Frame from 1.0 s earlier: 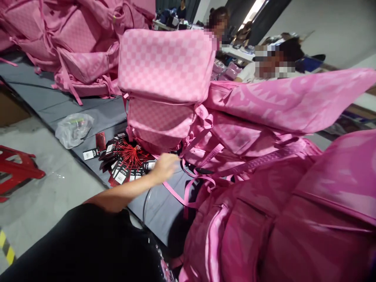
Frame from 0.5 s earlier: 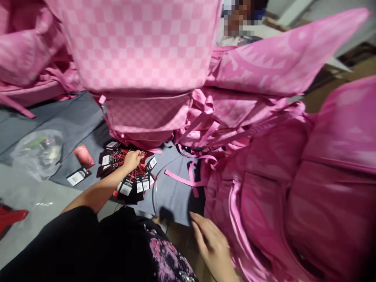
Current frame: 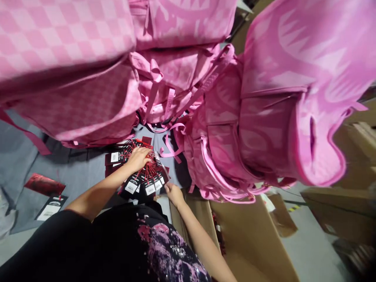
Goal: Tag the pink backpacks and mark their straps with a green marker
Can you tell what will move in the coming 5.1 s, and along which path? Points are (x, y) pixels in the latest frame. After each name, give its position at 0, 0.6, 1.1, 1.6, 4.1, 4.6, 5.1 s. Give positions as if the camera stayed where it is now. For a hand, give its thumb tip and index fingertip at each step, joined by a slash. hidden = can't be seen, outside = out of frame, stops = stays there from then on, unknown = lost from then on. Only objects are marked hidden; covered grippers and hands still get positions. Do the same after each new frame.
black barcode hang tag with shiny red card: hidden hidden hidden hidden (185, 187) (190, 193) (188, 194)
left hand: (149, 159)/(149, 153) (137, 157)/(137, 159) (133, 183)/(137, 185) (170, 201)/(175, 202) unknown
right hand: (165, 187)/(162, 189) (142, 153)/(141, 160) (166, 172)/(166, 173) (195, 192)/(198, 186) (203, 186)/(204, 183) (201, 193)/(200, 188) (205, 195)/(202, 190)

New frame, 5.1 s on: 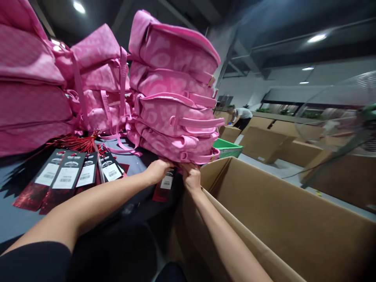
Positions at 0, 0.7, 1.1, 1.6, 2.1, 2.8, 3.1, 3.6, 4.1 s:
black barcode hang tag with shiny red card: (165, 184) (171, 188) (173, 179) (177, 183) (177, 184) (176, 186) (174, 186) stops
left hand: (169, 169)/(174, 168) (179, 173)/(181, 175) (179, 162)/(177, 162) (175, 166)/(175, 168) (173, 165)/(175, 166) (173, 165)/(175, 165) (172, 165)/(174, 165) (171, 165)/(174, 166) (170, 168)/(173, 167)

